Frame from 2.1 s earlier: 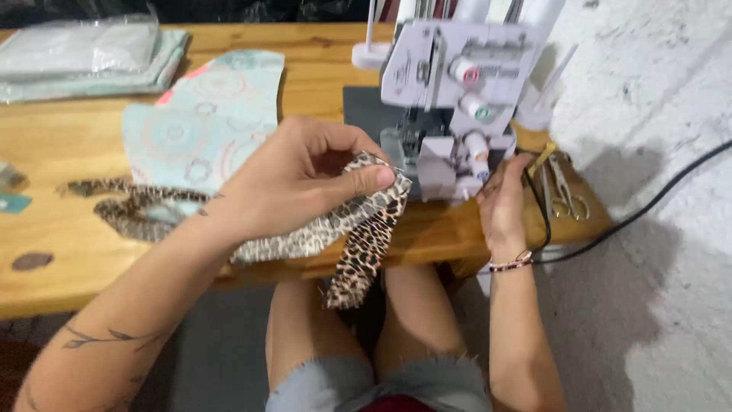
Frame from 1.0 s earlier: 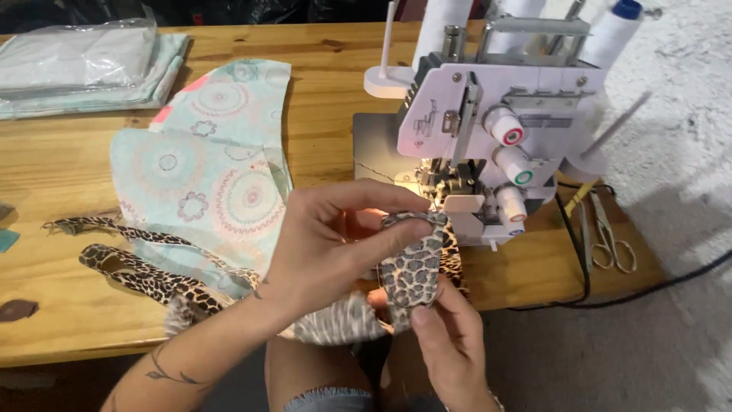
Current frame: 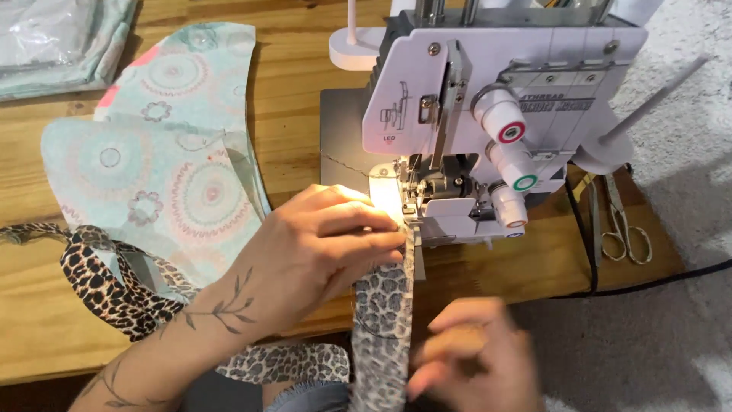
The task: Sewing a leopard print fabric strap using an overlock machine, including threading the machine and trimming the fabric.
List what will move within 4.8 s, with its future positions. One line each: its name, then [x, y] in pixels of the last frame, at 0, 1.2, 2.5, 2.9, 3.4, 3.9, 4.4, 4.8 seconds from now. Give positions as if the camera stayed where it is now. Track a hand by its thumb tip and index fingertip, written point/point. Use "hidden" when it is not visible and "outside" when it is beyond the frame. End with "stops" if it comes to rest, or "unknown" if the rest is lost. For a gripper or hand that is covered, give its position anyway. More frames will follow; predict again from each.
leopard print fabric strap: [297, 364] [329, 347] [349, 345] [350, 346] [349, 349] [346, 346] [347, 346] [353, 346]
left hand: [398, 258]/[406, 249] [406, 248]/[388, 240] [412, 274]/[409, 241] [407, 268]/[406, 247] [404, 266]/[403, 247] [398, 266]/[402, 251] [395, 268]/[399, 254] [398, 274]/[401, 262]
right hand: [414, 380]/[423, 359] [434, 237]/[461, 250] [407, 344]/[410, 343] [406, 346]/[413, 352] [407, 348]/[410, 346] [411, 339]/[407, 323] [411, 334]/[416, 334] [414, 334]/[410, 317]

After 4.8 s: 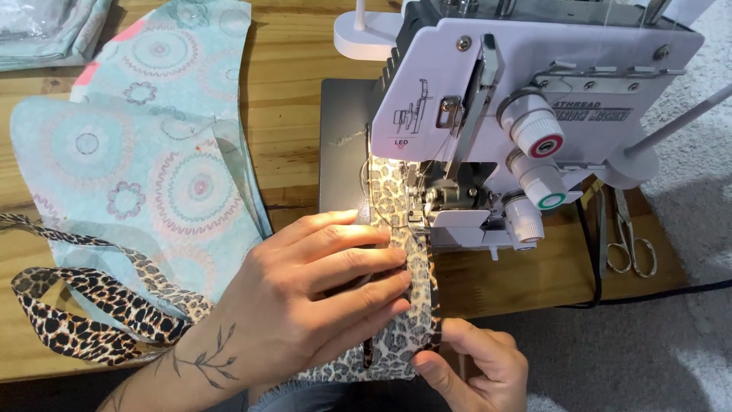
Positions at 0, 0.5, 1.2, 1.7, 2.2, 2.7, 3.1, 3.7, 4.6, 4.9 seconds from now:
leopard print fabric strap: [349, 364] [348, 361] [353, 347] [371, 344] [395, 328] [412, 306] [416, 300] [322, 331] stops
white sewing thread: hidden hidden hidden hidden hidden hidden hidden hidden [404, 195] [399, 209]
left hand: [406, 300]/[410, 285] [407, 291]/[408, 269] [404, 294]/[405, 272] [408, 305]/[413, 285] [406, 306]/[413, 288] [401, 299]/[409, 275] [401, 297]/[410, 276] [421, 205]/[347, 216] [394, 222]/[392, 226] [380, 237]/[366, 245]
right hand: [416, 354]/[410, 332] [418, 348]/[417, 327] [473, 322]/[463, 297] [473, 316]/[458, 296] [472, 313]/[456, 298] [465, 312]/[452, 297] [468, 315]/[453, 298] [565, 224]/[578, 207] [556, 223]/[563, 216] [555, 223]/[564, 217]

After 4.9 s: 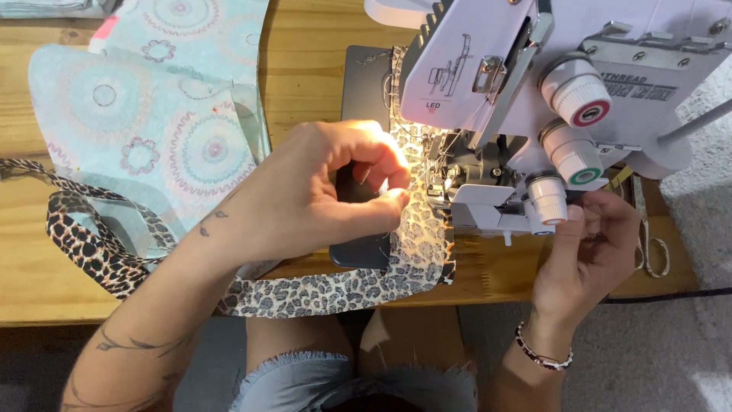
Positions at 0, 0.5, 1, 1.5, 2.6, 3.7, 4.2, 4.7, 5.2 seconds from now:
leopard print fabric strap: [337, 292] [337, 292] [337, 292] [337, 292] [337, 292] [337, 292] [337, 292] [337, 292] [415, 281]
metal scissors: [646, 232] [646, 232] [646, 232] [663, 260] outside [671, 317] [645, 251] [650, 245] [650, 245]
white sewing thread: [416, 185] [388, 213] [404, 284] [397, 302] [413, 312] [405, 272] hidden hidden hidden
left hand: [402, 202]/[388, 210] [376, 234]/[354, 251] [416, 345]/[412, 351] outside outside [270, 381]/[263, 404] [263, 335]/[272, 333] [287, 309]/[291, 305] [402, 327]/[414, 313]
right hand: [577, 210]/[586, 205] [592, 222]/[596, 210] [647, 254]/[656, 262] [645, 289]/[660, 275] outside [649, 345]/[663, 343] [647, 285]/[661, 268] [620, 275]/[634, 271] [422, 294]/[442, 287]

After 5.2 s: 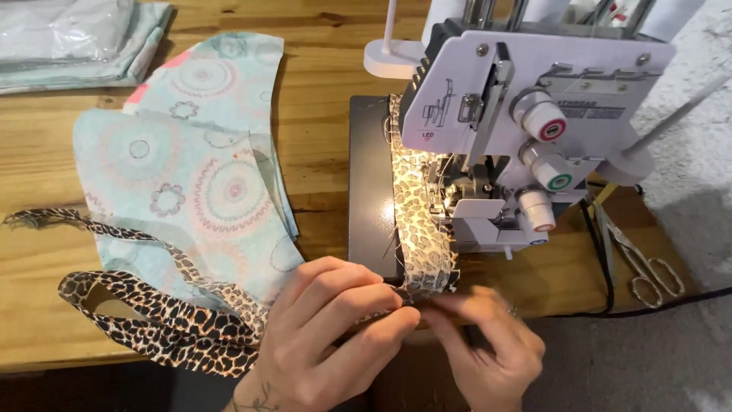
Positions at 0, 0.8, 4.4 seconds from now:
leopard print fabric strap: [412, 292] [422, 238] [361, 289]
left hand: [400, 322]/[411, 313] [417, 285]/[430, 279] [386, 195]/[358, 215]
right hand: [421, 309]/[439, 300] [508, 320]/[522, 319] unknown

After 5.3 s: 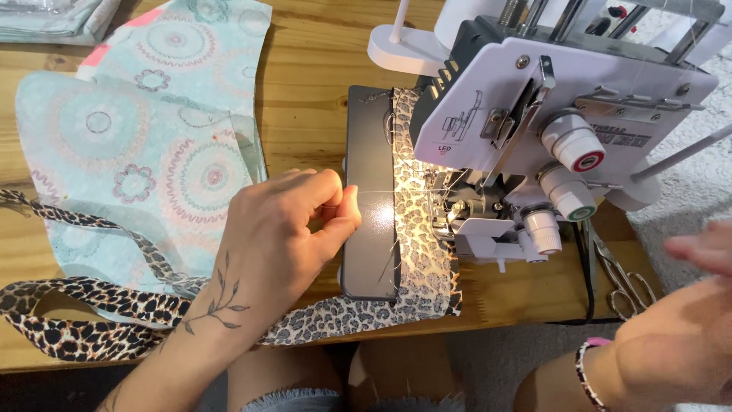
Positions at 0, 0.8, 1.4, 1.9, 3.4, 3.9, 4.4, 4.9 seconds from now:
white sewing thread: [380, 192] [404, 218] [412, 273] [378, 292] [535, 408] [413, 330] [395, 303] [394, 290]
left hand: [346, 194]/[312, 227] [376, 246]/[367, 257] [407, 310]/[379, 316] [383, 407]/[368, 234] [529, 399]/[533, 399] outside [420, 392]/[418, 387] [427, 365]/[426, 369]
right hand: outside/[689, 255] [642, 291]/[607, 279] [620, 311]/[582, 302] [477, 338]/[483, 325] outside/[531, 389] [587, 210]/[583, 184] [584, 199]/[569, 217] [559, 223]/[604, 171]

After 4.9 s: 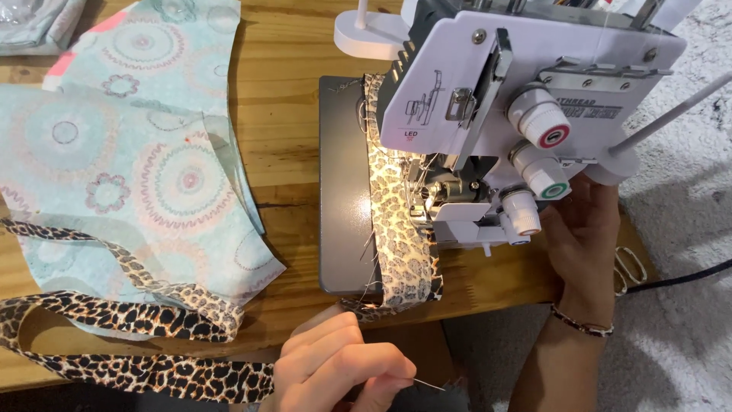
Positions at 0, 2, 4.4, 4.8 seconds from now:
leopard print fabric strap: [383, 307] [383, 307] [387, 261] [382, 259]
metal tweezers: hidden hidden [487, 279] [478, 261]
white sewing thread: [369, 284] hidden [415, 240] [415, 240]
left hand: [404, 359]/[406, 361] [304, 266]/[368, 285] [388, 296]/[378, 216] [363, 284]/[394, 230]

